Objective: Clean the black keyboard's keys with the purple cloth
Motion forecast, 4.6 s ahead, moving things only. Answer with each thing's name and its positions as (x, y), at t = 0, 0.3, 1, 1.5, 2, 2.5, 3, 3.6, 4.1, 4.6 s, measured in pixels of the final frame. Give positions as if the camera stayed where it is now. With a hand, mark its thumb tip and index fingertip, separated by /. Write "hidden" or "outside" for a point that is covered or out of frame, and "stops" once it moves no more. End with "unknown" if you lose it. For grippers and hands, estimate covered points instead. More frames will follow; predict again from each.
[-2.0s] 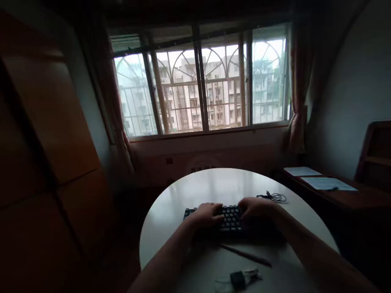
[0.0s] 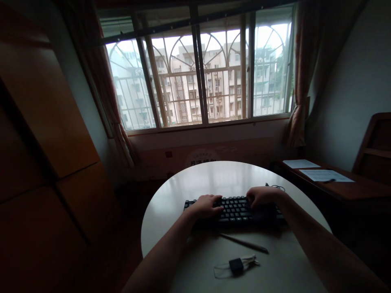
purple cloth: (261, 212) (271, 208) (266, 216) (264, 216) (277, 216) (259, 207) (257, 209) (257, 212) stops
left hand: (224, 210)/(223, 197) (224, 210)/(223, 197) (223, 209)/(222, 197) (223, 209)/(222, 197) (223, 209)/(222, 197) (222, 209)/(222, 197) (223, 209)/(222, 197) (223, 209)/(222, 197) (222, 209)/(222, 197) (228, 213)/(231, 201)
right hand: (255, 209)/(253, 206) (261, 202)/(263, 198) (256, 210)/(256, 206) (254, 208)/(254, 206) (266, 206)/(267, 203) (249, 197)/(248, 195) (251, 203)/(248, 202) (251, 208)/(249, 209) (254, 211)/(251, 214) (251, 209)/(249, 211)

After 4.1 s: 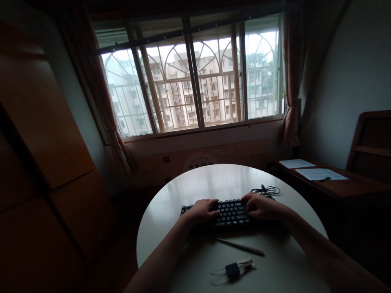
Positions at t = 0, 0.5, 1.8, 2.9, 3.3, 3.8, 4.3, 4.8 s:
purple cloth: (254, 217) (254, 217) (258, 203) (272, 214) (272, 211) (277, 212) (270, 211) (270, 212)
left hand: (220, 213)/(219, 201) (225, 217)/(228, 205) (236, 225)/(239, 213) stops
right hand: (251, 214)/(248, 217) (248, 212)/(246, 213) (251, 192)/(250, 191) (269, 209)/(268, 210) (272, 209)/(269, 208) (273, 206)/(275, 204) (267, 209)/(265, 205) (265, 209)/(264, 204)

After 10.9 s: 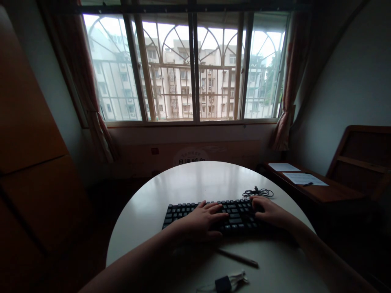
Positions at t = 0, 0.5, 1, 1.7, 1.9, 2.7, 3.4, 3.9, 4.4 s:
purple cloth: (258, 214) (260, 215) (267, 219) (263, 217) stops
right hand: (257, 215)/(255, 212) (259, 213)/(256, 211) (266, 214)/(259, 211) stops

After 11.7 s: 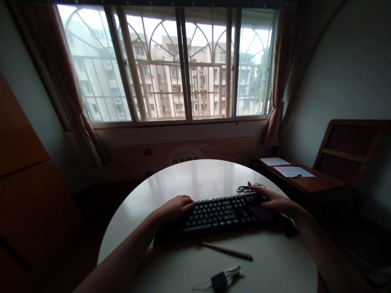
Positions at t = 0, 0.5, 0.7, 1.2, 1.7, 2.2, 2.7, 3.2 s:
right hand: (264, 207)/(249, 189) (263, 207)/(248, 192) (263, 207)/(248, 193) (264, 206)/(248, 194) (263, 206)/(248, 197) (263, 206)/(248, 197) (264, 206)/(249, 198) (265, 206)/(251, 195)

